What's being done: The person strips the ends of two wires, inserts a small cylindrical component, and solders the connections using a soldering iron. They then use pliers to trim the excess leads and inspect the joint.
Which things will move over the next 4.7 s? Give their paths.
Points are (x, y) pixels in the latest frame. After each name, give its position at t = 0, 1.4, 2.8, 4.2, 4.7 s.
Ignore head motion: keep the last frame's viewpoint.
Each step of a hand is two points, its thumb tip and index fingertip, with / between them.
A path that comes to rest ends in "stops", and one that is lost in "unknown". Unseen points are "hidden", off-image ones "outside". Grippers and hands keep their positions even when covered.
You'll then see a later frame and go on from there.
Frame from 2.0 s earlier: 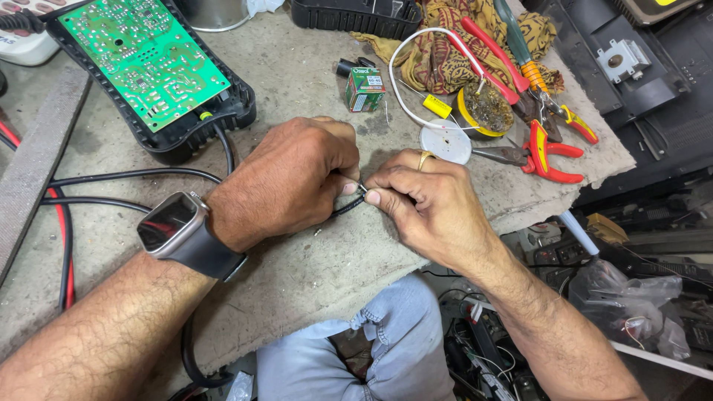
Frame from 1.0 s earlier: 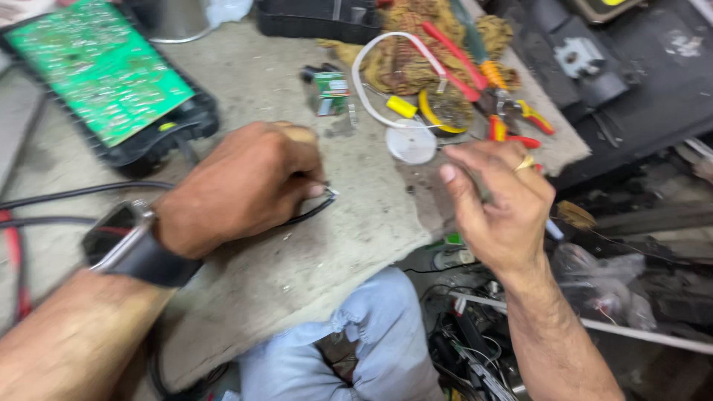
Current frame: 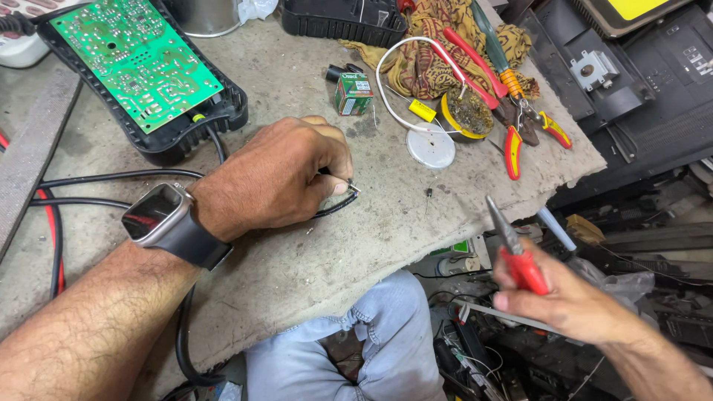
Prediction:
black cable with stripped wire ends: (341, 204) (339, 206) (342, 220) (348, 218) (338, 223)
red-handled needle-nose pliers: (517, 256) (412, 228) (453, 250) (423, 231) (430, 229)
left hand: (336, 191)/(335, 176) (328, 194)/(329, 183) (326, 212)/(329, 200) (367, 216)/(348, 179) (329, 194)/(350, 183)
right hand: (491, 302)/(501, 277) (428, 257)/(445, 222) (453, 294)/(467, 271) (430, 287)/(443, 259) (433, 281)/(442, 244)

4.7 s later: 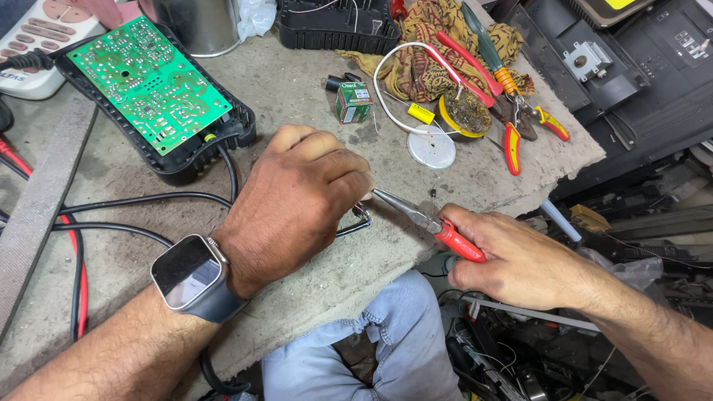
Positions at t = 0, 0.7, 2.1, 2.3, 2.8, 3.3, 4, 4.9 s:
black cable with stripped wire ends: (353, 227) (176, 197) (344, 235) stops
red-handled needle-nose pliers: (440, 228) (440, 238) (427, 262) (427, 262) (426, 261) (425, 263) (438, 269) (424, 263)
left hand: (342, 200)/(362, 189) (354, 226)/(363, 207) (344, 228)/(348, 214) (345, 230)/(346, 214) (345, 226)/(343, 218) (338, 229)/(340, 220) (342, 230)/(342, 222) (346, 232)/(348, 221)
right hand: (446, 278)/(452, 242) (437, 266)/(442, 218) (418, 291)/(451, 249) (418, 291)/(449, 247) (419, 288)/(452, 246) (416, 289)/(452, 244) (430, 294)/(464, 252) (412, 289)/(445, 249)

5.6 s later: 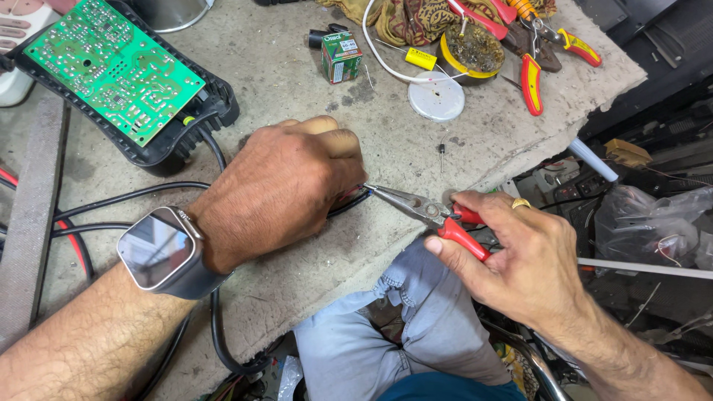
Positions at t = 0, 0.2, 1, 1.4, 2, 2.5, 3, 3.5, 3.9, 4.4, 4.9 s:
black cable with stripped wire ends: (352, 203) (351, 203) (361, 198) (362, 197) (368, 188) (370, 183) (369, 178) (369, 176) (353, 202) (353, 208) (372, 207)
red-handled needle-nose pliers: (441, 216) (444, 215) (441, 214) (441, 211) (443, 210) (445, 208) (447, 205) (447, 203) (442, 206) (482, 121) (498, 104)
left hand: (332, 199)/(344, 188) (334, 200)/(341, 190) (343, 204)/(341, 192) (347, 204)/(343, 194) (340, 205)/(343, 192) (342, 201)/(344, 189) (343, 203)/(343, 189) (342, 206)/(341, 191) (336, 206)/(345, 192) (354, 193)/(369, 160) (387, 228)/(342, 162)
right hand: (433, 249)/(459, 198) (437, 247)/(457, 192) (430, 242)/(454, 193) (432, 242)/(455, 192) (435, 244)/(458, 193) (436, 239)/(457, 191) (440, 236)/(456, 187) (436, 232)/(455, 187) (436, 270)/(466, 172) (473, 160)/(519, 92) (395, 172)/(365, 162)

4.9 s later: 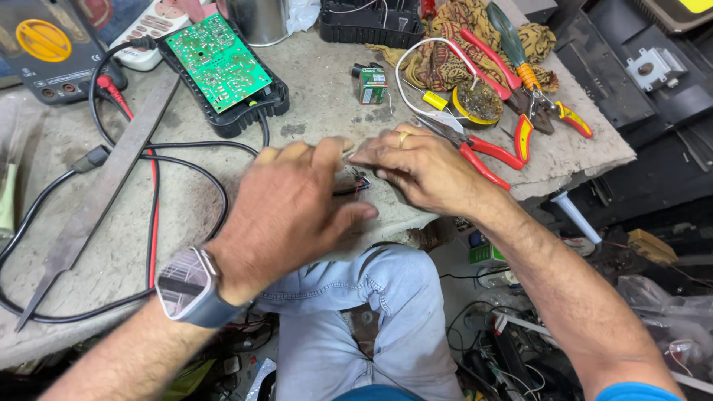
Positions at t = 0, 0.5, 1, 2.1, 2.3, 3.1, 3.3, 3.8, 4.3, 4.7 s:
black cable with stripped wire ends: (349, 190) (366, 170) (367, 173) (357, 176) (360, 183) (363, 191) (364, 187) (370, 148) (367, 160) (368, 161)
soldering iron with gray-blue handle: (567, 207) (567, 207) (567, 207) (567, 207) (567, 207) (567, 207) (567, 207) (612, 219) (669, 110) (591, 72)
left hand: (357, 210)/(334, 151) (322, 185)/(351, 133) (341, 180)/(369, 139) (367, 185)/(360, 176) (369, 196)/(358, 189) (379, 205)/(364, 192) (374, 202)/(367, 191) (374, 166)/(376, 155) (376, 176)/(374, 164) (373, 176)/(374, 163)
right hand: (377, 175)/(355, 161) (384, 181)/(383, 164) (376, 184)/(381, 173) (362, 201)/(373, 183) (406, 206)/(417, 182) (417, 211)/(425, 200) (539, 230)/(522, 224) (652, 232)/(614, 228) (694, 91)/(705, 96) (596, 56)/(624, 55)

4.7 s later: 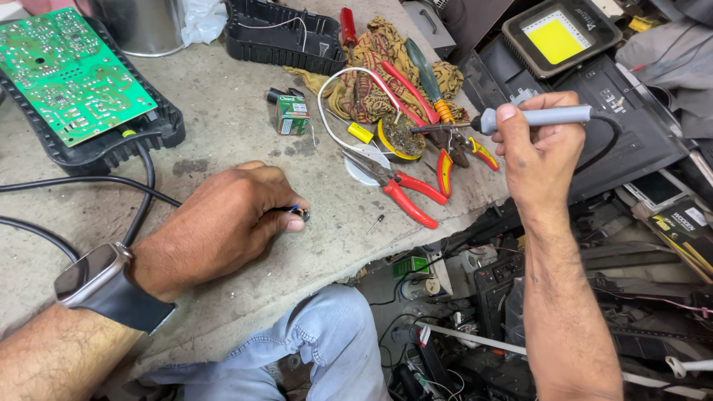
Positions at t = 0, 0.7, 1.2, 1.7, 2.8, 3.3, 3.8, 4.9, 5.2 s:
soldering iron with gray-blue handle: (499, 120) (491, 198) (470, 200) (456, 205) (456, 204) (453, 213) stops
right hand: (504, 107)/(526, 109) (531, 190)/(529, 195) (497, 200)/(496, 192) (484, 198)/(483, 192) (484, 198)/(481, 190) (487, 209)/(481, 199) (487, 212)/(481, 201) (487, 217)/(483, 206) (488, 218)/(484, 207)

